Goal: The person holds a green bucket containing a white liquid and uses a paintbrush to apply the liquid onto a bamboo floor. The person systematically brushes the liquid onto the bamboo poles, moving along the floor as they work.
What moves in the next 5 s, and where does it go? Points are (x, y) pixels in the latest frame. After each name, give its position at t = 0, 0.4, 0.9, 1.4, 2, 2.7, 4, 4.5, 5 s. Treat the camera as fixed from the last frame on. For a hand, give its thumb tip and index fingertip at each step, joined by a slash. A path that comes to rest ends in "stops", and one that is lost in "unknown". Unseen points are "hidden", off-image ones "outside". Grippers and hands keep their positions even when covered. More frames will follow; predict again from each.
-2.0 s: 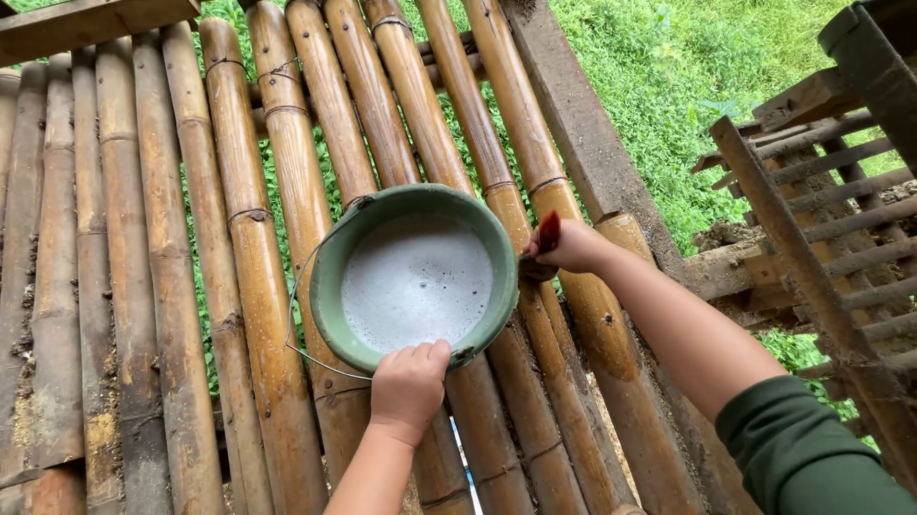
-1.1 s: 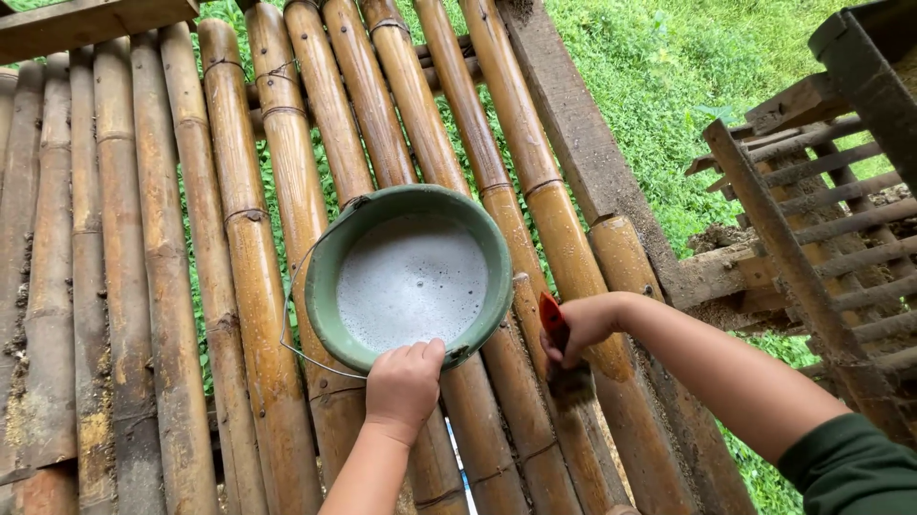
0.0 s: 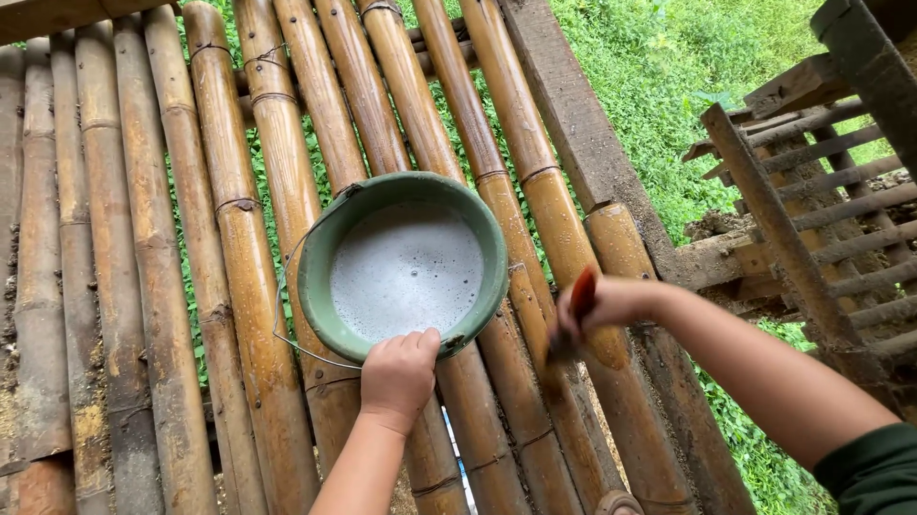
green bucket with wire handle: (403, 267) (404, 267) (402, 269) (402, 270) (363, 290) (356, 299) stops
red-handled paintbrush: (572, 318) (571, 323) (536, 306) (538, 249) (408, 273) (521, 209) (471, 280) (475, 246) (497, 278)
left hand: (415, 350)/(428, 345) (415, 351)/(428, 344) (411, 351)/(427, 345) (409, 353)/(425, 345) (365, 383)/(382, 369) (363, 391)/(379, 371) (352, 392)/(373, 380) stops
right hand: (584, 339)/(576, 335) (578, 340)/(579, 336) (545, 314)/(544, 319) (539, 260)/(538, 258) (401, 299)/(398, 294) (506, 210)/(515, 207) (458, 298)/(470, 289) (469, 253)/(465, 250) (491, 286)/(486, 282)

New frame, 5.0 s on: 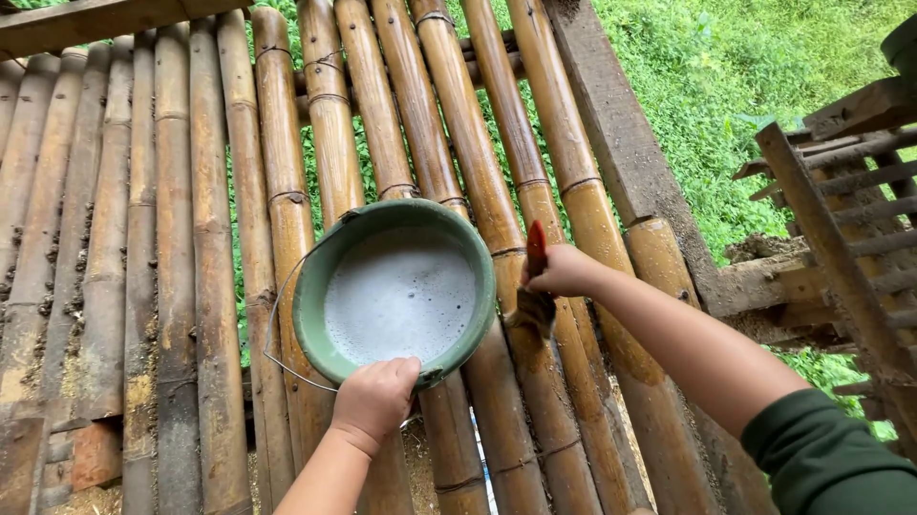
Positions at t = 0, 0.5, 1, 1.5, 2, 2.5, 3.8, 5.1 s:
red-handled paintbrush: (536, 280) (528, 242) (532, 260) (556, 294) (582, 248) (562, 215) (552, 263) (560, 311)
right hand: (530, 288)/(524, 285) (521, 244)/(519, 241) (525, 269)/(526, 260) (555, 296)/(546, 291) (574, 248)/(578, 241) (550, 213)/(553, 208) (550, 269)/(539, 267) (552, 318)/(555, 310)

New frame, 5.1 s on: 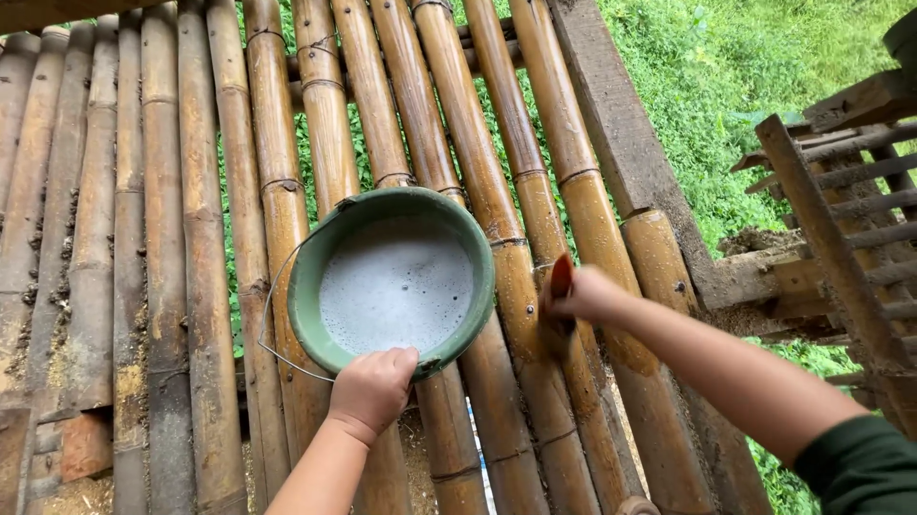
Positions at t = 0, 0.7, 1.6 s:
red-handled paintbrush: (557, 305) (537, 298) (544, 284)
right hand: (549, 311)/(553, 303) (535, 309)/(531, 308) (540, 298)/(537, 292)

